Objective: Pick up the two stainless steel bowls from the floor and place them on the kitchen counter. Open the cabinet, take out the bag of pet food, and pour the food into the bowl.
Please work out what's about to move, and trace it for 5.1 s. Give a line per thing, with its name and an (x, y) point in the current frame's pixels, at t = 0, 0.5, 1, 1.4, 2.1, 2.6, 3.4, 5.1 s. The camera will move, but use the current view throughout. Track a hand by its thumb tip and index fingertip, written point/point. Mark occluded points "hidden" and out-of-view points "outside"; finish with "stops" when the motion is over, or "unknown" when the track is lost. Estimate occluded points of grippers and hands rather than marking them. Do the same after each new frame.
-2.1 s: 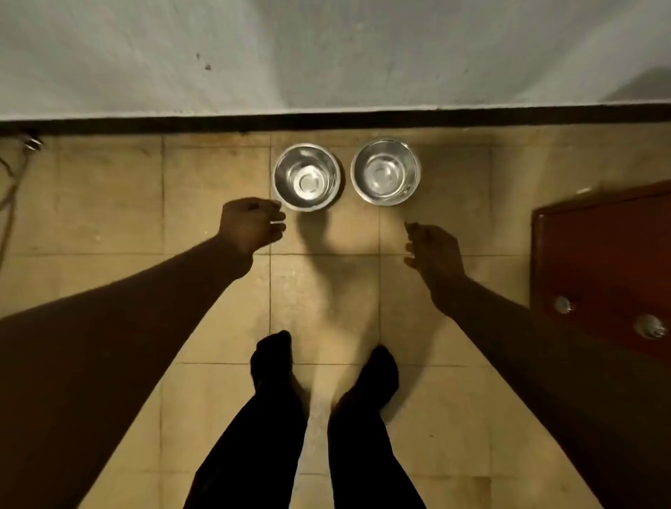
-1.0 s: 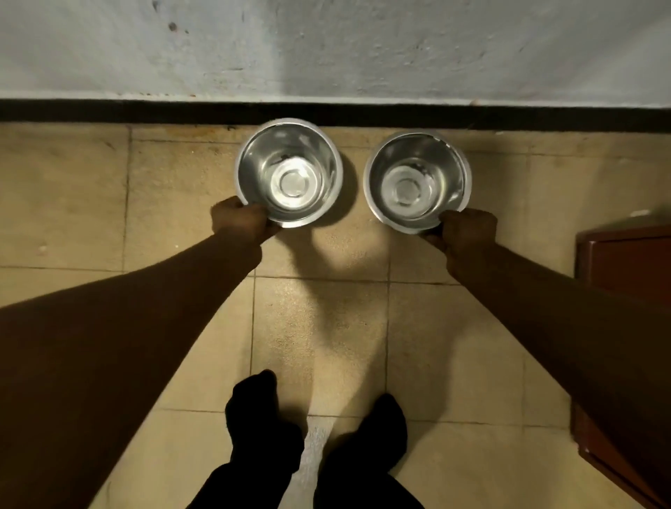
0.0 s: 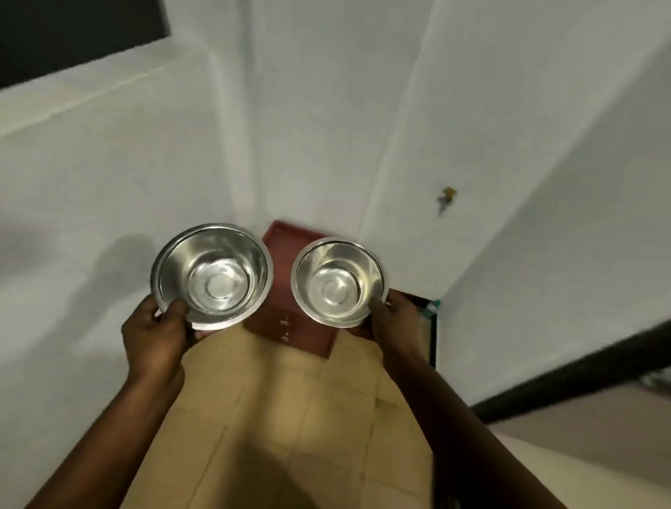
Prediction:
stainless steel bowl: (212, 276) (554, 402) outside outside outside outside outside hidden
stainless steel bowl: (339, 282) outside outside outside outside outside outside outside
left hand: (196, 309)/(199, 295) (507, 404)/(516, 391) outside outside outside outside outside outside
right hand: (380, 309)/(370, 305) outside outside outside outside outside outside outside

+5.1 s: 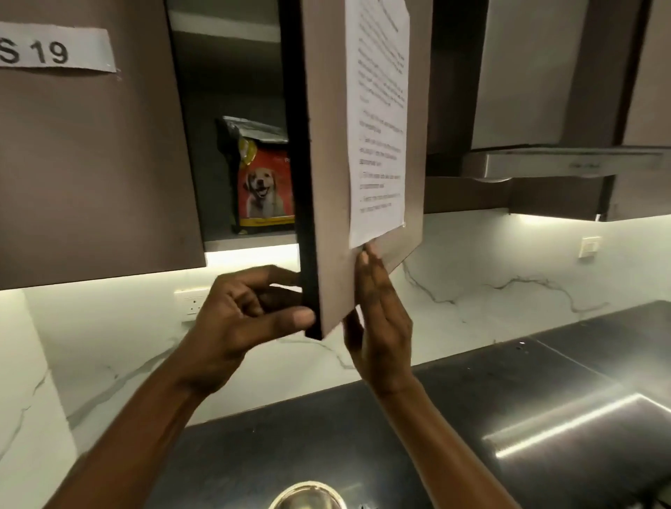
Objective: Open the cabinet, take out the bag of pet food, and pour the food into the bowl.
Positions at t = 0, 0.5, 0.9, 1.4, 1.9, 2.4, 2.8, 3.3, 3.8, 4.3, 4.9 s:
brown cabinet door with instruction sheet: (362, 142) (532, 142) (588, 120) (442, 141) (442, 141) (442, 141) (442, 141) hidden hidden hidden hidden
red puppy food bag: (262, 176) (262, 176) (262, 176) (262, 176) (260, 174) (276, 175) (279, 173) (262, 265) (250, 442) outside outside
left hand: (321, 312)/(315, 283) (504, 301)/(509, 238) (606, 327)/(596, 253) (338, 223)/(327, 198) (267, 190)/(226, 172) (284, 184)/(248, 185) (288, 190)/(262, 180) (278, 283)/(252, 259) (271, 504)/(238, 462) outside outside

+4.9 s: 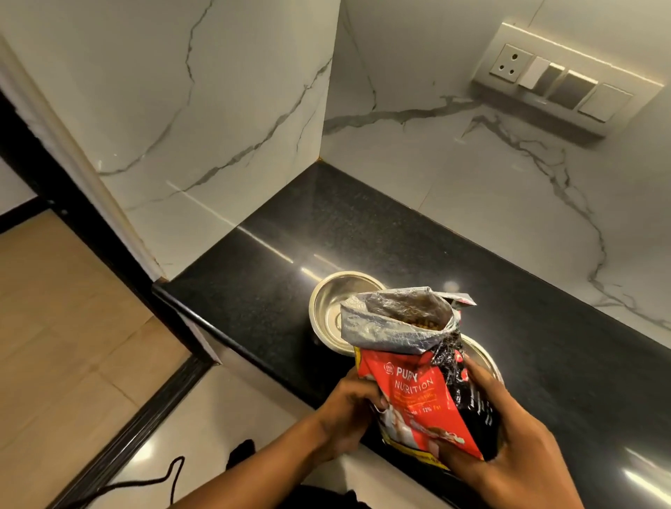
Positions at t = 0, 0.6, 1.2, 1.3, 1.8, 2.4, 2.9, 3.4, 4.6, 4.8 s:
red puppy food bag: (419, 378) (422, 378) (427, 388) (428, 390) (429, 390) (425, 391) (427, 395) (428, 408) outside hidden
left hand: (385, 409)/(406, 386) (392, 403)/(420, 385) (396, 411)/(427, 394) (396, 413)/(428, 395) (400, 417)/(429, 400) (397, 416)/(430, 399) (397, 423)/(424, 403) (390, 433)/(415, 410) unknown

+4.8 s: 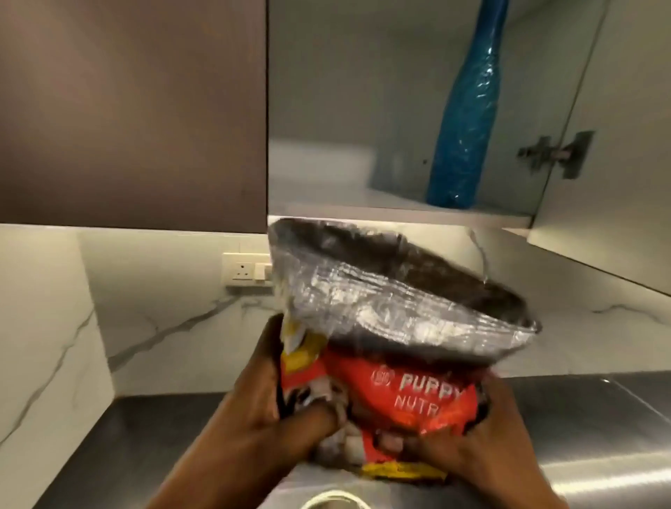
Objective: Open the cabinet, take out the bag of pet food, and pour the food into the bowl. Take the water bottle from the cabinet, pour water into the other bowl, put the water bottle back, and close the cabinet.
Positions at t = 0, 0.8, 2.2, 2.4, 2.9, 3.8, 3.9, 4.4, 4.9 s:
red puppy food bag: (388, 357) (378, 110) (361, 120) stops
blue plastic water bottle: (469, 113) (469, 113) (464, 116) (473, 107) (483, 253) outside outside outside outside
left hand: (361, 405)/(350, 310) (350, 138)/(335, 101) (428, 143)/(421, 125) (452, 142)/(434, 132) (455, 232)/(457, 224) outside outside outside outside
right hand: outside/(407, 378) (395, 159)/(396, 132) (446, 140)/(471, 131) (453, 136)/(476, 127) (473, 238)/(486, 223) outside outside outside outside

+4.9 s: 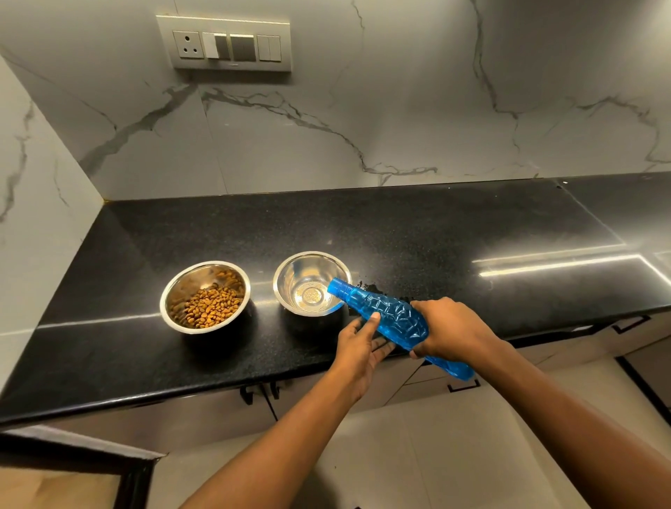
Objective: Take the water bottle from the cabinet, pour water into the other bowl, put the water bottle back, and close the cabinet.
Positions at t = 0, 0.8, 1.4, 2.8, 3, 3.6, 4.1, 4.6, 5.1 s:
blue plastic water bottle: (398, 324) (399, 322) (401, 323) (402, 321) (401, 317) (382, 156) outside outside outside
left hand: (378, 316)/(380, 314) (377, 314)/(380, 312) (377, 314)/(380, 312) (379, 311)/(381, 308) (374, 306)/(373, 300) (377, 136)/(362, 94) outside outside outside
right hand: (409, 357)/(410, 317) (410, 352)/(410, 309) (413, 352)/(412, 309) (412, 349)/(409, 307) (401, 350)/(400, 299) (368, 216)/(392, 162) outside outside outside

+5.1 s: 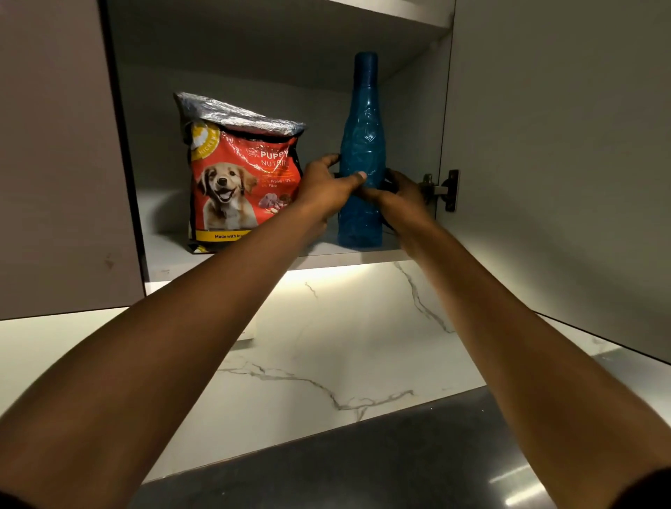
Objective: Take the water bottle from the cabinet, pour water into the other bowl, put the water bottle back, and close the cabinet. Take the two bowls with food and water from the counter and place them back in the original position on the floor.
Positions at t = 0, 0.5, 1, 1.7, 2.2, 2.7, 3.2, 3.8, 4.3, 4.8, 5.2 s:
brown cabinet door with instruction sheet: (561, 157) (561, 157) (561, 157) outside (400, 118) (316, 108) (302, 101) (310, 117) (304, 239) hidden hidden
left hand: (363, 175)/(339, 156) (432, 255)/(415, 232) outside outside (239, 290)/(323, 271) (137, 291)/(117, 240) (151, 283)/(122, 205) (155, 284)/(136, 217) (147, 336)/(135, 276) outside outside
right hand: (355, 186)/(379, 170) (543, 228)/(572, 168) unknown

